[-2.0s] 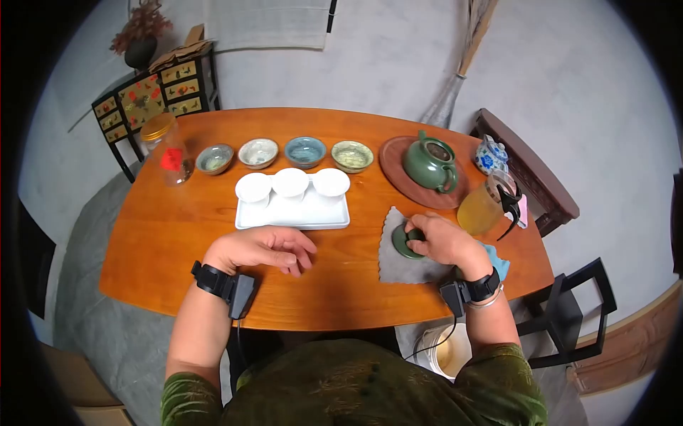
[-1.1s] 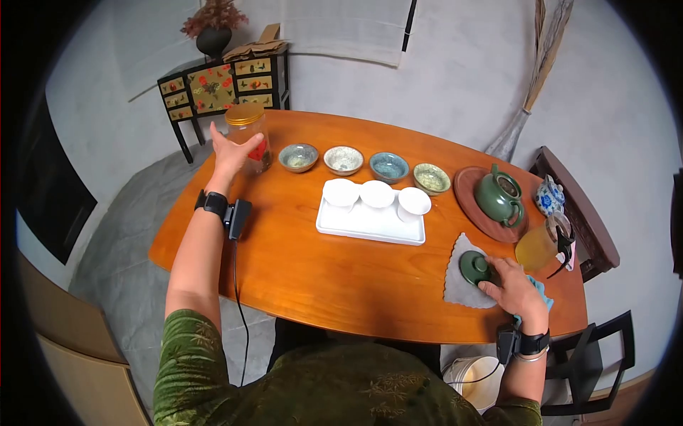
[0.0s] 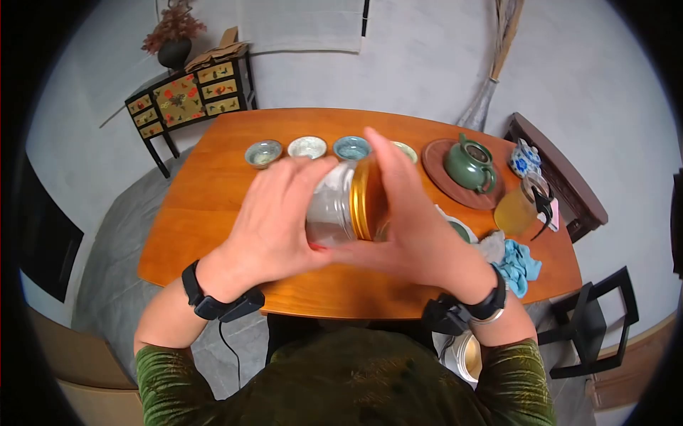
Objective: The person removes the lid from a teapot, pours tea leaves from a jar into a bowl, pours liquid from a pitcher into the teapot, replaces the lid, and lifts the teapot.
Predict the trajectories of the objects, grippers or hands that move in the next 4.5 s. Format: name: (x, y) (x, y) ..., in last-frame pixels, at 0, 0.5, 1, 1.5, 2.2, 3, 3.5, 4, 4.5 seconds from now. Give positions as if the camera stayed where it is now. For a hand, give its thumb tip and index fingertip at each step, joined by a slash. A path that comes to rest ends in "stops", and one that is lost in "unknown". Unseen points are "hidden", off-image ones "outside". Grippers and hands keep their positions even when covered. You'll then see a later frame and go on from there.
clear tea jar with red label: (326, 206) (399, 214) (448, 136) (470, 124) (480, 123) (473, 115) (449, 176) (434, 233) (409, 230)
gold jar lid: (367, 199) (512, 197) (471, 230) (489, 220) (489, 220) (489, 220) (483, 207) (480, 192) (440, 195)
left hand: (328, 235)/(336, 163) (384, 259)/(401, 171) (434, 161)/(452, 107) (462, 142)/(470, 103) (470, 139)/(483, 105) (484, 129)/(464, 77) (463, 187)/(443, 133) (450, 251)/(447, 181) (433, 259)/(426, 178)
right hand: (341, 243)/(363, 141) (468, 227)/(485, 144) (454, 248)/(459, 213) (471, 135)/(449, 130) (483, 132)/(465, 124) (472, 190)/(474, 161) (470, 230)/(478, 189) (471, 240)/(453, 173) (440, 232)/(419, 175)

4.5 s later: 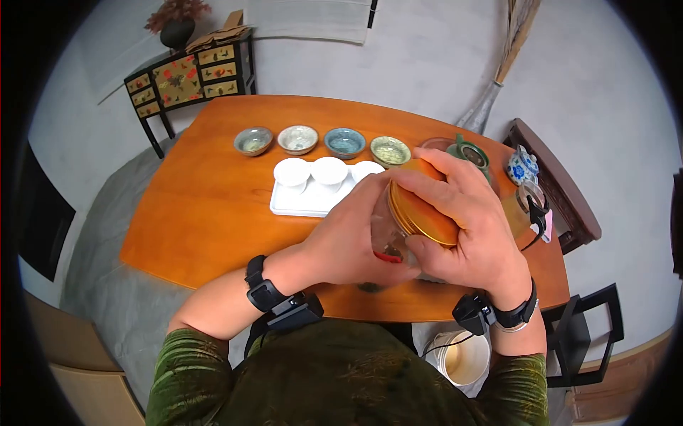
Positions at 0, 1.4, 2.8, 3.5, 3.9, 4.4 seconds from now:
clear tea jar with red label: (392, 234) (202, 147) stops
gold jar lid: (425, 204) (185, 119) stops
glass pitcher with black handle: (526, 209) (517, 215) (518, 166) (520, 159) (522, 155) (527, 149)
left hand: (414, 268)/(415, 180) (201, 146)/(186, 128) (386, 214)/(375, 230) (383, 217)/(373, 232) stops
right hand: (423, 241)/(405, 178) (549, 216)/(534, 216) (546, 137)/(543, 155) (542, 124)/(542, 142) (543, 117)/(546, 136) (547, 109)/(552, 129)

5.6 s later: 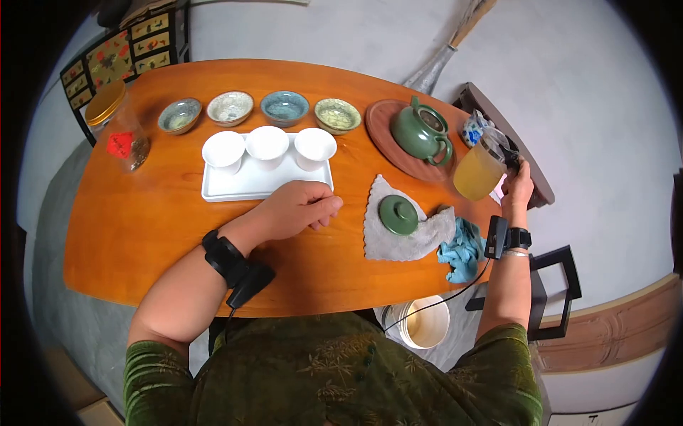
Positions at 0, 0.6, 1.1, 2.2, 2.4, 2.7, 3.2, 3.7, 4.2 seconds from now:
green teapot lid: (398, 214) (398, 214) (398, 214) (429, 117) (428, 118) (431, 119) (434, 122) (443, 155) (411, 156)
glass pitcher with black handle: (483, 166) (479, 181) (494, 184) stops
green ceramic teapot: (419, 132) (419, 132) (419, 132) (419, 132) (419, 132) (419, 132) (420, 135) (427, 173) (396, 183)
left hand: (338, 201)/(329, 217) (341, 210)/(328, 222) (338, 216)/(330, 224) (336, 219)/(332, 223) (336, 220)/(332, 223) (337, 221)/(332, 224) (336, 222)/(333, 224) (342, 221)/(351, 212) (357, 220)/(364, 197)
right hand: (521, 158)/(511, 163) (512, 187)/(502, 188) (405, 223)/(408, 201) (431, 114)/(433, 109) (434, 109)/(436, 105) (449, 136)/(444, 147) (450, 138)/(444, 149) (474, 183)/(473, 204) (463, 186)/(470, 216)

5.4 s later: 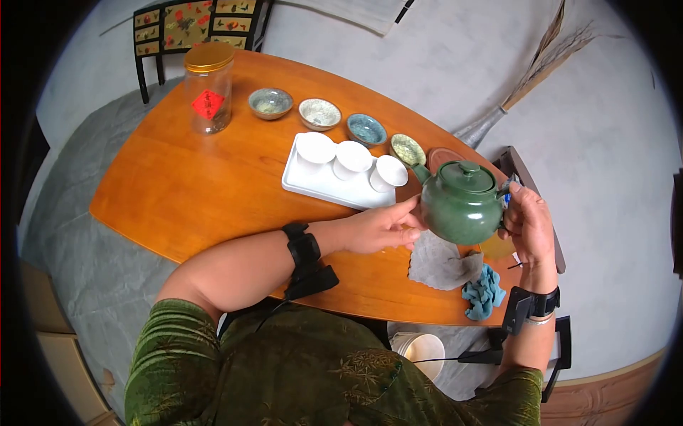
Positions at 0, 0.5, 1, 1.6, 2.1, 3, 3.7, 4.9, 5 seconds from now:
green teapot lid: (466, 176) (465, 167) (460, 161) (457, 160) (455, 159) (447, 156) (423, 146) (418, 129) (418, 130)
green ceramic teapot: (462, 203) (463, 196) (461, 191) (460, 190) (459, 189) (441, 184) (428, 175) (426, 160) (426, 161)
left hand: (419, 233)/(427, 200) (416, 232)/(421, 194) (413, 232)/(418, 192) (414, 233)/(417, 195) (415, 232)/(416, 195) (409, 226)/(405, 181) (392, 202)/(395, 188) (387, 199)/(395, 173) (387, 199)/(395, 173)
right hand: (516, 182)/(518, 208) (514, 170)/(517, 194) (509, 158)/(510, 184) (503, 152)/(509, 177) (502, 152)/(509, 177) (500, 165)/(501, 186) (472, 141)/(483, 165) (466, 119)/(477, 141) (467, 122)/(476, 143)

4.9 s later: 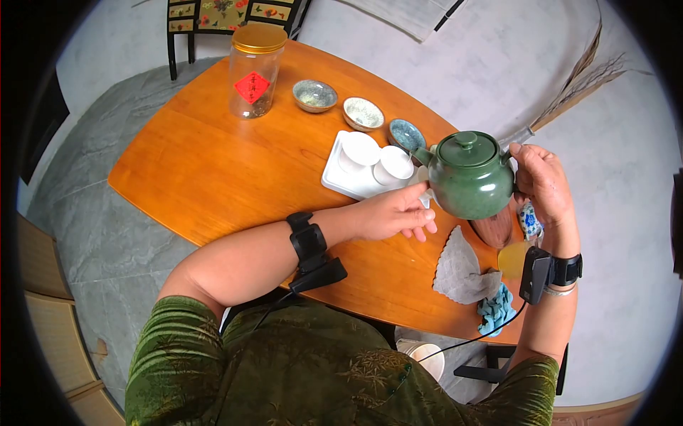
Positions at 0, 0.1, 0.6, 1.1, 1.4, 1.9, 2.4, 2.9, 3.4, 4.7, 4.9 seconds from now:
green teapot lid: (467, 147) (467, 148) (467, 150) (442, 133) (435, 127) (428, 126) (428, 126) (444, 129) (509, 156) (501, 155) (502, 155)
green ceramic teapot: (471, 178) (471, 179) (460, 179) (445, 163) (442, 158) (441, 156) (441, 155) (441, 160) (496, 180) (503, 178) (503, 178)
left hand: (432, 212)/(438, 185) (432, 212)/(438, 185) (432, 218)/(429, 179) (418, 218)/(418, 175) (417, 215)/(416, 174) (416, 214)/(411, 179) (416, 213)/(411, 186) (419, 202)/(412, 161) (483, 208)/(460, 166) (491, 188)/(482, 189) (492, 187)/(484, 189)
right hand: (516, 146)/(523, 168) (517, 148)/(522, 170) (517, 159)/(520, 182) (498, 133)/(499, 156) (486, 123)/(493, 146) (480, 112)/(489, 140) (479, 113)/(487, 139) (497, 139)/(503, 162) (550, 180)/(551, 204) (533, 153)/(533, 167) (531, 152)/(533, 166)

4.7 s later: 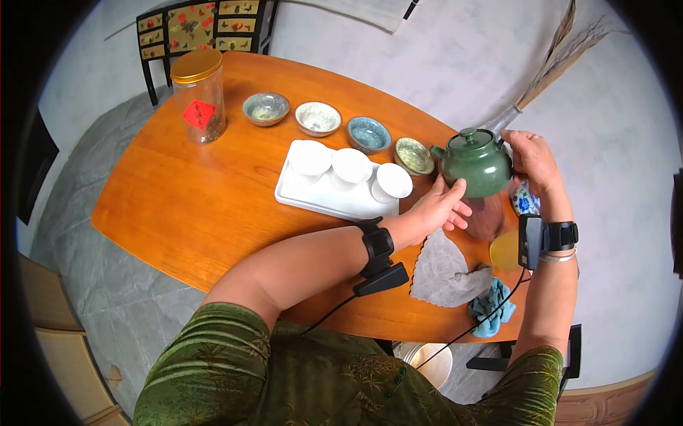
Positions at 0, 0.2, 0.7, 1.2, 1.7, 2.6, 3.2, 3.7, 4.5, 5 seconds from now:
green teapot lid: (471, 140) (471, 139) (472, 140) (487, 137) (444, 109) (417, 101) (428, 102) (423, 97) (357, 73) (347, 74)
green ceramic teapot: (476, 165) (476, 165) (477, 165) (479, 162) (446, 137) (433, 127) (433, 130) (423, 125) (375, 99) (370, 96)
left hand: (463, 178)/(457, 180) (464, 177)/(459, 179) (464, 177)/(458, 179) (470, 165)/(457, 161) (433, 134)/(424, 145) (413, 129)/(434, 157) (418, 132)/(420, 148) (407, 126)/(404, 138) (357, 107)/(371, 120) (352, 110)/(381, 126)
right hand: (508, 131)/(510, 148) (506, 130)/(510, 147) (510, 133)/(510, 148) (529, 151)/(532, 170) (489, 108)/(496, 126) (454, 82)/(462, 100) (472, 97)/(473, 113) (471, 98)/(473, 113) (396, 50)/(403, 67) (377, 46)/(393, 65)

